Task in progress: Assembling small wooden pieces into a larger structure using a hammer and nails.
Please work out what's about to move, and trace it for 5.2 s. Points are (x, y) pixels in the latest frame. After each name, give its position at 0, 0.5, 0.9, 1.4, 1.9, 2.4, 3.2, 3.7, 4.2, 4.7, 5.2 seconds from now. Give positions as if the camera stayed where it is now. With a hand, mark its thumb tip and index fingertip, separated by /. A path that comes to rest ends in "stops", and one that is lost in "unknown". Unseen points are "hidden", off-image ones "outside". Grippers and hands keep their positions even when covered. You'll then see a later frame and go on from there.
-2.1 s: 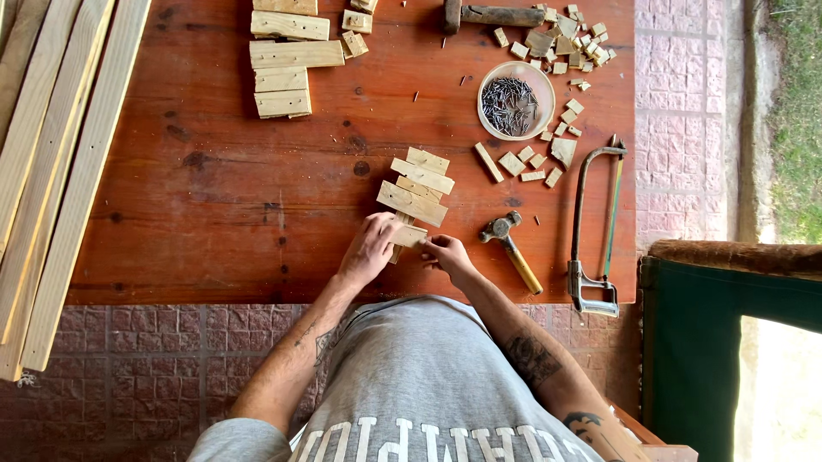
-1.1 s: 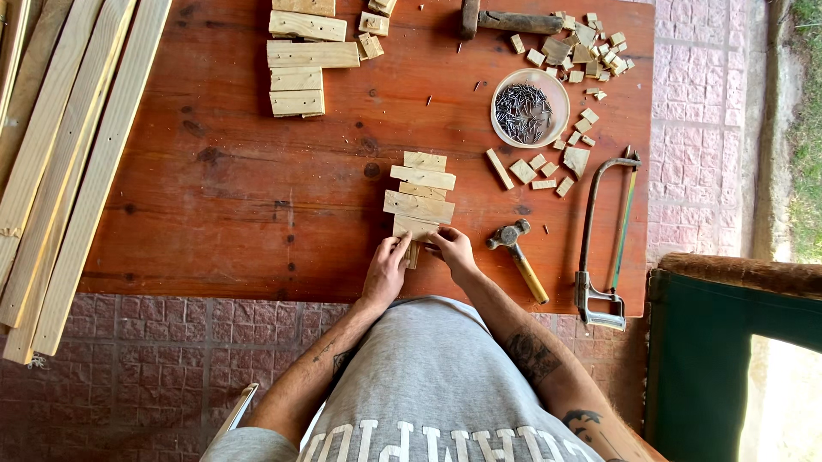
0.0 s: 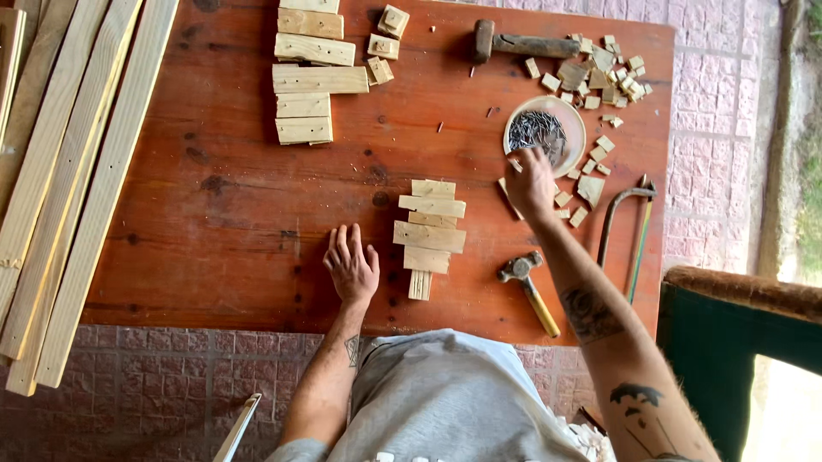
small steel nail: (439, 127) (439, 127) (439, 127) (439, 127) (439, 127) (439, 127) (483, 171) (468, 264) (429, 268) (422, 257) (428, 256)
small steel nail: (489, 112) (490, 103) (490, 97) (478, 115) (472, 122) (517, 103) hidden hidden hidden hidden hidden
left hand: (368, 246)/(357, 226) (369, 240)/(359, 218) (372, 240)/(363, 217) (373, 241)/(363, 219) (373, 242)/(363, 220) (372, 242)/(362, 219) (371, 242)/(361, 225) (360, 241)/(364, 238) (432, 274)/(428, 258) (425, 258)/(423, 256) (429, 261)/(427, 259)
right hand: (508, 169)/(510, 159) (481, 102)/(467, 80) (486, 116)/(489, 113) (485, 134)/(482, 123) (475, 144)/(474, 130) (513, 118)/(512, 113) (478, 175)/(481, 172) (469, 264)/(467, 259) (430, 270)/(430, 265) (443, 257)/(462, 254) (436, 260)/(443, 263)

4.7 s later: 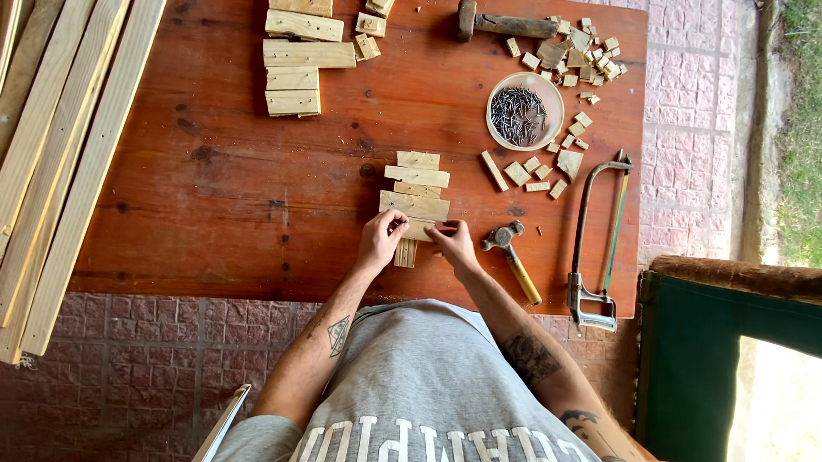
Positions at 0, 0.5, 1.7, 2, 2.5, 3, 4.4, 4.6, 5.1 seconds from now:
right hand: (426, 224)/(446, 224) (420, 229)/(428, 234) (410, 227)/(414, 223) stops

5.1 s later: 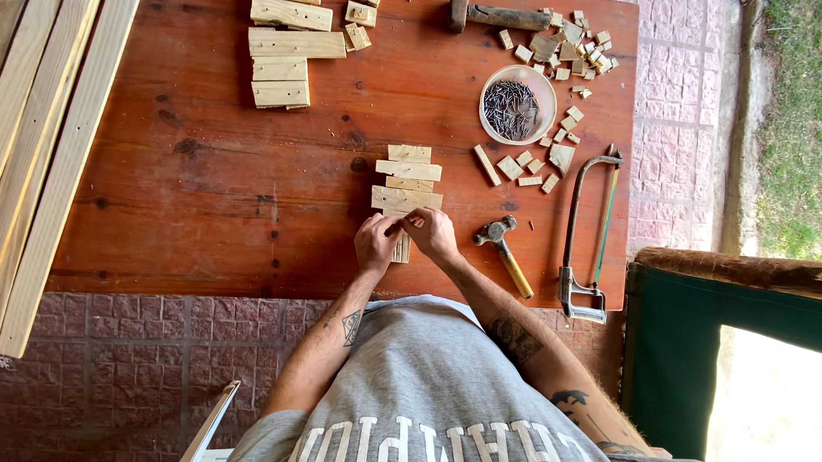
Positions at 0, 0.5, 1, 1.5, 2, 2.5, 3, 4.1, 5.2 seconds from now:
ball-peen hammer with yellow handle: (506, 254) (506, 254) (506, 254) (508, 250) (438, 241) (430, 244) (433, 239) (439, 233) (427, 239)
left hand: (404, 225)/(402, 221) (405, 224)/(404, 220) (406, 223)/(402, 222) (405, 224)/(403, 223) (404, 225)/(402, 223) (405, 224)/(400, 224) (404, 224)/(400, 223) (403, 228)/(398, 220) (410, 261)/(414, 223)
right hand: (402, 220)/(406, 220) (402, 221)/(406, 220) (494, 199)/(492, 205) (499, 253)/(513, 253) (432, 244)/(445, 252) (424, 248)/(437, 254) (427, 242)/(440, 253) (434, 234)/(444, 249) (423, 245)/(436, 253)

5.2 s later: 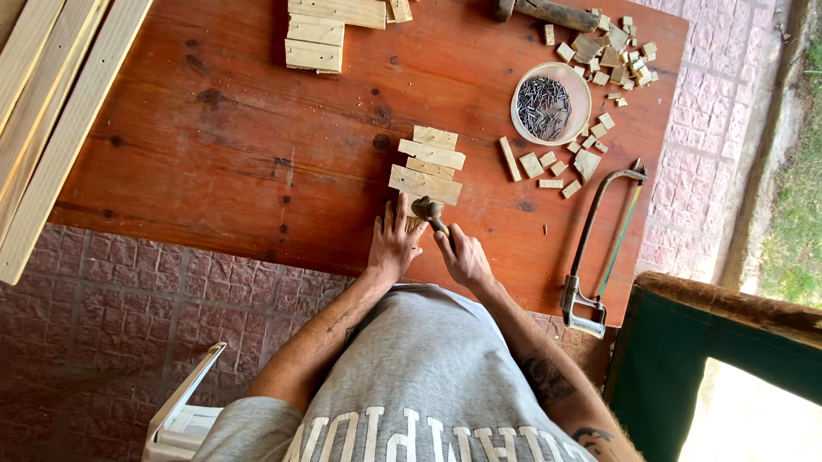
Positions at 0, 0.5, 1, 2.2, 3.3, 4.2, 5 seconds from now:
ball-peen hammer with yellow handle: (443, 231) (452, 216) (450, 226) (502, 251) (518, 249) stops
left hand: (420, 251)/(431, 213) (420, 253)/(432, 215) (419, 251)/(432, 213) (407, 202)/(400, 200) (432, 244)/(432, 253) (408, 265)/(405, 261) (406, 225)/(396, 231)
right hand: (438, 236)/(449, 246) (446, 219)/(455, 231) (443, 232)/(453, 238) (497, 251)/(500, 268) (509, 253)/(527, 250) (438, 281)/(436, 275) (472, 230)/(465, 223)

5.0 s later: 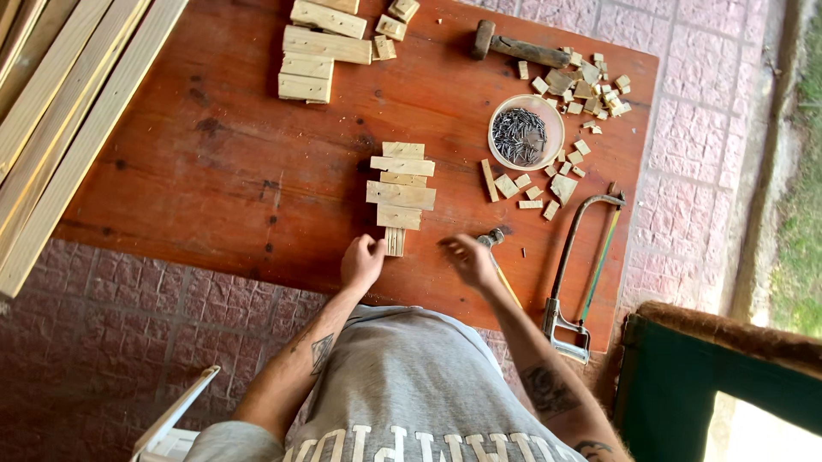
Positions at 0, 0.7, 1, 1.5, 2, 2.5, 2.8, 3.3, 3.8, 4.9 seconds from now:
thin wooden strip: (489, 180) (485, 174) (454, 200) (392, 229) (393, 230) (395, 231) (414, 232) (467, 187) stops
small narrow wooden block: (530, 204) (530, 204) (530, 204) (530, 204) (530, 204) (530, 204) (530, 204) (530, 204) (524, 204) (483, 213)
small wooden block: (533, 193) (533, 193) (533, 193) (533, 193) (533, 193) (533, 193) (533, 193) (533, 193) (530, 192) (496, 207)
left hand: (384, 243)/(375, 248) (350, 240)/(353, 260) (351, 239)/(354, 257) (377, 228)/(374, 229) (375, 229)/(373, 229) (376, 230)/(373, 229) (376, 235)/(376, 237) (362, 243)/(366, 245) (371, 262)/(376, 260) (385, 262)/(388, 260)
right hand: (446, 247)/(439, 240) (487, 195)/(490, 191) (462, 213)/(462, 200) (408, 235)/(408, 231) (407, 235)/(413, 230) (409, 234)/(416, 230) (430, 233)/(435, 234) (490, 195)/(493, 197) (521, 205)/(535, 187) (523, 194)/(521, 176)

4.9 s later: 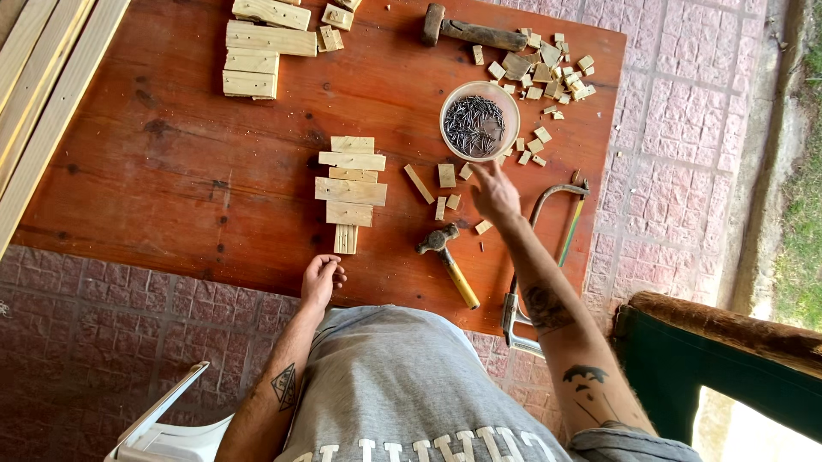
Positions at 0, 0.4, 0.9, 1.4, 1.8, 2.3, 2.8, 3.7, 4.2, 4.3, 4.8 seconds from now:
thin wooden strip: (419, 184) (419, 184) (419, 184) (395, 186) (344, 244) (349, 231) (346, 229) (345, 236) (448, 181) (465, 176) (472, 177)
rectangular wooden block: (447, 175) (447, 175) (434, 173) (427, 175) stops
small wooden block: (466, 171) (468, 188) stops
left hand: (334, 262)/(338, 260) (317, 251)/(321, 248) (322, 251)/(325, 249) (317, 253)/(321, 250) (329, 238)/(327, 240) (324, 228)/(325, 228) (320, 223)/(320, 224) (325, 227)/(323, 233) (308, 227)/(313, 245) (306, 225)/(312, 243) (301, 226)/(309, 238)
right hand: (474, 189)/(471, 170) (469, 193)/(467, 179) (435, 190)/(435, 164) (403, 205)/(402, 190) (349, 249)/(349, 238) (366, 231)/(378, 225) (365, 229)/(375, 225) (351, 235)/(360, 238) (453, 192)/(461, 193) (461, 192)/(473, 189) (430, 211)/(437, 205)

